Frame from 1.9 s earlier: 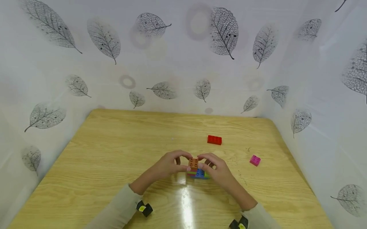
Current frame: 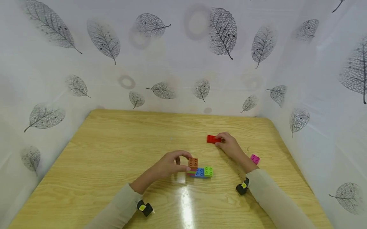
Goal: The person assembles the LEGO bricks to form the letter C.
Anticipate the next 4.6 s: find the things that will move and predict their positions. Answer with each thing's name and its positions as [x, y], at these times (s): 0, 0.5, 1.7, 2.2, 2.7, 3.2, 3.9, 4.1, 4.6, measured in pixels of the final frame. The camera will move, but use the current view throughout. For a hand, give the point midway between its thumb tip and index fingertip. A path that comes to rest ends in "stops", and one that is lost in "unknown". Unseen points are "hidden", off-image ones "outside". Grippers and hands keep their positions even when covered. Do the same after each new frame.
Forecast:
red rectangular LEGO brick: [214, 139] [213, 140] [205, 152] [204, 156] [201, 159] stops
right hand: [215, 142] [215, 142] [206, 155] [205, 160] [203, 163] stops

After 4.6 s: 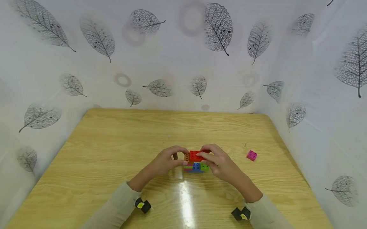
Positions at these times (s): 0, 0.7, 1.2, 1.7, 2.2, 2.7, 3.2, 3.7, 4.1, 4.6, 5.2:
small pink square LEGO brick: [252, 155] [252, 155] [252, 155] [252, 155] [252, 155] [252, 155] [252, 155] [249, 154] [243, 152] [231, 151] [212, 156]
right hand: [200, 159] [199, 159] [200, 159] [216, 152] [242, 151] [253, 156] [252, 158] [250, 155] [243, 154] [231, 155] [212, 159]

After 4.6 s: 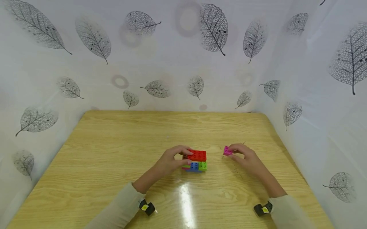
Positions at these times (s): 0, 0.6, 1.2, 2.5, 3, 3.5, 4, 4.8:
small pink square LEGO brick: [228, 151] [210, 156] [206, 158] stops
right hand: [229, 154] [210, 159] [206, 162] stops

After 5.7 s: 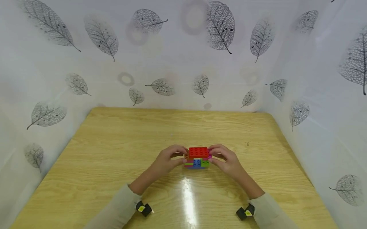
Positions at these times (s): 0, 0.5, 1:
red rectangular LEGO brick: [198, 153] [192, 149] [191, 138]
small pink square LEGO brick: [209, 156] [201, 155] [198, 144]
multicolored LEGO brick assembly: [196, 162] [189, 162] [187, 155]
left hand: [186, 159] [180, 155] [180, 142]
right hand: [210, 159] [203, 156] [199, 143]

